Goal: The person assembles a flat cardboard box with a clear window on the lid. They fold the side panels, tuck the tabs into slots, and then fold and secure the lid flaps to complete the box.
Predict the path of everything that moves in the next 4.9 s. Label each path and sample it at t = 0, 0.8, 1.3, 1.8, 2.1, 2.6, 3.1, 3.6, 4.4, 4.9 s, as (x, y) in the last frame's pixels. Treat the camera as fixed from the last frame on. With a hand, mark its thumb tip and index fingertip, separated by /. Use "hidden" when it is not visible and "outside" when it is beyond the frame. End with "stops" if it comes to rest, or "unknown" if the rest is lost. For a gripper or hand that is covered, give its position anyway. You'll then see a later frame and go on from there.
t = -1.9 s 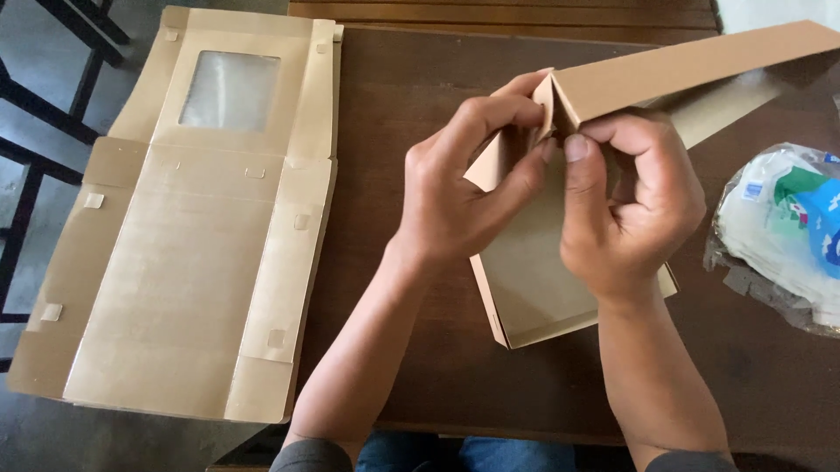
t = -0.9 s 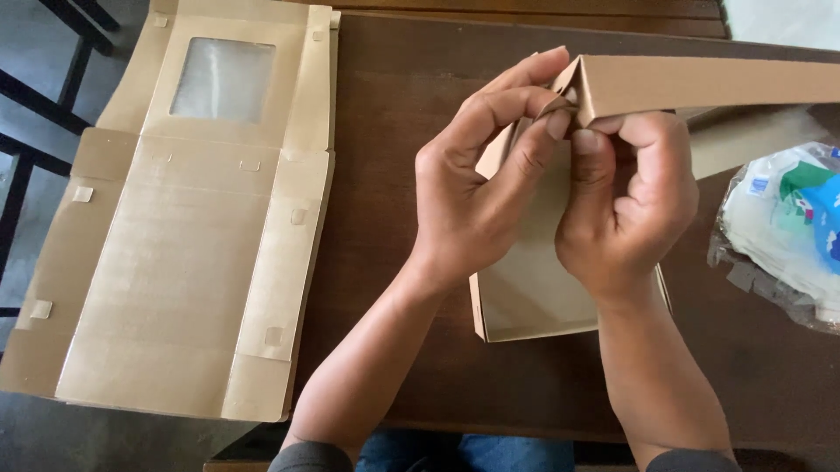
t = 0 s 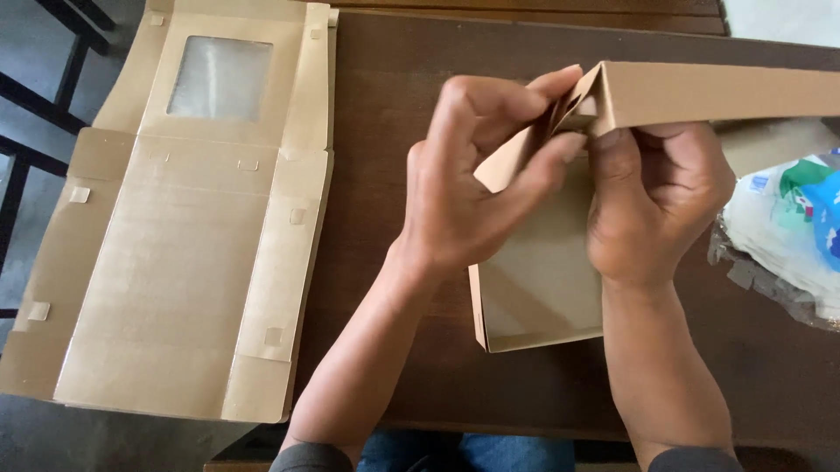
brown cardboard box with window lid: (567, 203) (569, 218) (550, 218) (548, 212) (562, 193) (523, 235) (523, 284) (516, 260) (508, 347) (501, 364)
left hand: (563, 142)/(537, 114) (588, 164)/(560, 87) (554, 152)/(558, 83) (518, 154)/(538, 47) (499, 133)/(514, 54) (427, 101)/(441, 45) (410, 108)/(410, 148) (410, 166)/(414, 172) (486, 215)/(486, 173) (632, 298)/(612, 272)
right hand: (609, 124)/(608, 112) (587, 135)/(586, 137) (584, 155)/(575, 154) (561, 145)/(553, 171) (535, 170)/(528, 112) (701, 186)/(688, 155) (621, 135)/(620, 73) (587, 193)/(594, 126) (557, 205)/(555, 188) (555, 208)/(548, 192)

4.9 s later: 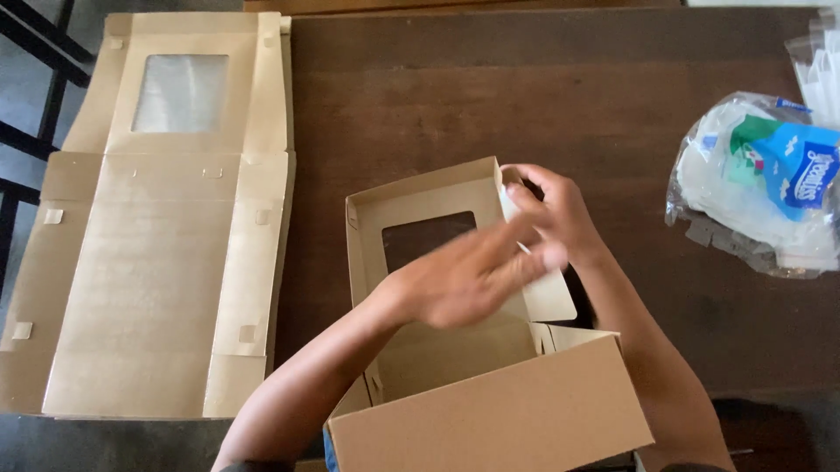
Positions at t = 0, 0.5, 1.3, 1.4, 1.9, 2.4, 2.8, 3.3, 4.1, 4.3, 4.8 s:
brown cardboard box with window lid: (472, 341) (472, 375) (478, 358) (476, 359) (466, 358) (458, 359) (467, 361) (471, 361) (481, 359) stops
left hand: (550, 251)/(551, 235) (591, 342)/(592, 358) (507, 170)/(499, 211) (508, 174)/(501, 207) (509, 198)/(502, 200) (504, 196)/(505, 201) (510, 195)/(513, 208) (508, 193)/(511, 206) (516, 191)/(516, 203) (510, 198)/(508, 194) (505, 202)/(508, 196)
right hand: (509, 184)/(503, 171) (510, 194)/(498, 186) (515, 182)/(506, 173) (516, 181)/(505, 175) (517, 184)/(512, 178) (524, 194)/(519, 166) (535, 192)/(528, 161) (525, 191)/(528, 160) (518, 179)/(523, 175) (519, 182)/(525, 175) (511, 183)/(517, 172)

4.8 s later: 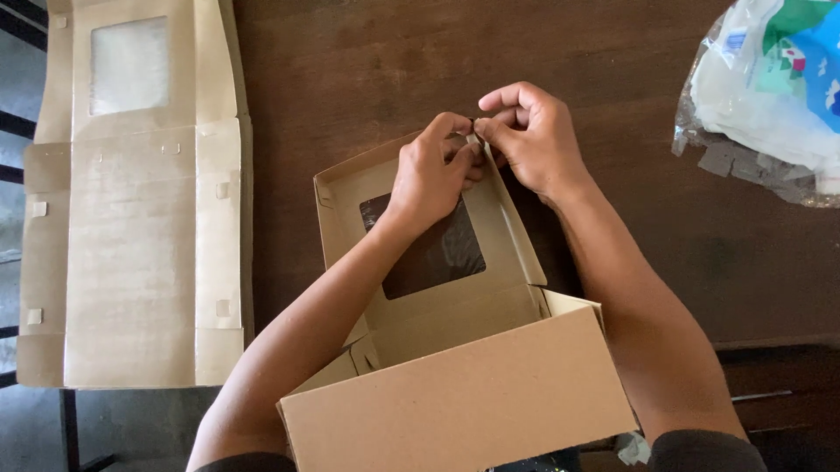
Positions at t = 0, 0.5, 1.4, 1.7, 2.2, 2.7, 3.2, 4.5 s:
brown cardboard box with window lid: (453, 321) (453, 320) (457, 316) (453, 304) (451, 292) (441, 284) (456, 267) (478, 288)
left hand: (469, 148)/(473, 140) (474, 146)/(478, 138) (338, 178)/(311, 164) (329, 164)/(327, 145) (321, 146)/(326, 137) (322, 141)/(341, 148) (326, 130)/(337, 113) (342, 152)/(353, 166)
right hand: (477, 124)/(483, 110) (473, 123)/(487, 111) (480, 135)/(485, 137) (496, 128)/(503, 135) (497, 118)/(508, 125) (505, 112)/(510, 134) (498, 104)/(503, 115) (524, 108)/(539, 144)

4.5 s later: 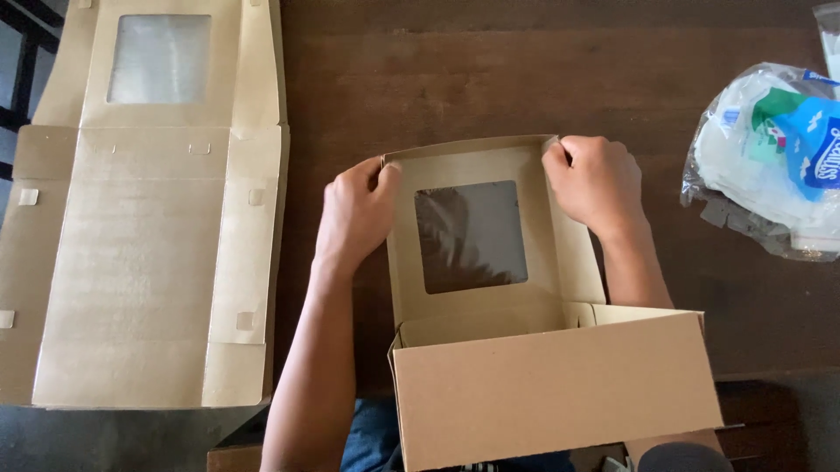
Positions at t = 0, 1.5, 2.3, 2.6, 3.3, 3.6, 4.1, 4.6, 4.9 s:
brown cardboard box with window lid: (512, 315) (506, 184) (489, 177) (481, 170) (460, 139) (460, 138) (460, 88) stops
left hand: (391, 172)/(395, 187) (382, 154)/(394, 132) (383, 153)/(383, 99) (372, 148)/(366, 103) (337, 133)/(355, 146) (377, 152)/(360, 136) (369, 139)/(361, 121) (371, 135)/(375, 143) (372, 144)/(374, 144)
right hand: (561, 151)/(574, 185) (579, 126)/(570, 107) (561, 138)/(563, 98) (550, 98)/(609, 130) (564, 130)/(549, 113) (562, 159)/(551, 127) (551, 119)/(545, 106) (536, 129)/(536, 111) (530, 134)/(533, 115)

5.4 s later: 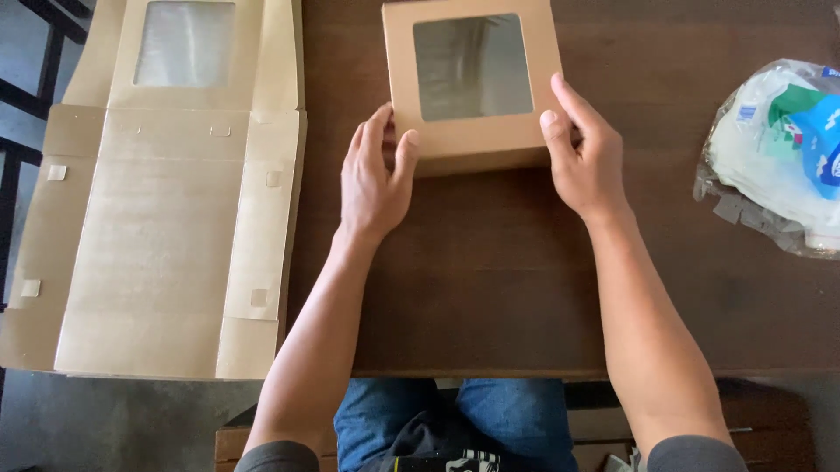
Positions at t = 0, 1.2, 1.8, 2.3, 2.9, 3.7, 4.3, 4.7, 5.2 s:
brown cardboard box with window lid: (472, 83) (497, 130) (449, 82) (456, 85) (457, 88) (481, 99) (489, 106) (477, 76) (470, 68)
left hand: (408, 136)/(394, 114) (464, 205)/(417, 102) (461, 153)/(367, 91) (470, 160)/(416, 122) (396, 105)/(339, 68) (411, 94)/(380, 47) (455, 171)/(384, 93) (439, 144)/(376, 92) (406, 141)/(386, 102)
right hand: (553, 117)/(556, 80) (583, 93)/(607, 56) (536, 128)/(541, 79) (531, 114)/(570, 64) (554, 115)/(566, 63) (582, 93)/(607, 50) (563, 101)/(602, 54) (511, 149)/(555, 73) (531, 128)/(560, 71)

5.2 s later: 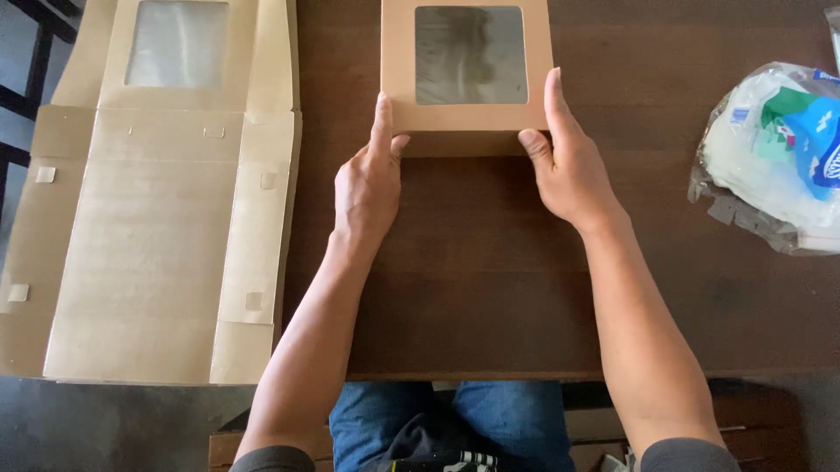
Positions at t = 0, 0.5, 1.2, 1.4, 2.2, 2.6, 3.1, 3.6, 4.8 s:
brown cardboard box with window lid: (469, 68) (496, 78) (488, 116) (484, 114) (442, 96) (449, 86) (480, 75) (501, 84) (489, 92)
left hand: (403, 142)/(383, 102) (464, 196)/(461, 153) (527, 229)/(539, 205) (540, 255)/(551, 213) (511, 231)/(505, 228) (448, 178)/(445, 173) (430, 154)/(416, 117) (498, 206)/(499, 172) (451, 162)/(401, 99)
right hand: (529, 129)/(558, 72) (594, 99)/(612, 58) (564, 111)/(600, 56) (551, 115)/(590, 59) (491, 176)/(514, 87) (496, 162)/(517, 90) (574, 109)/(571, 81) (587, 101)/(609, 62) (551, 119)/(561, 86)

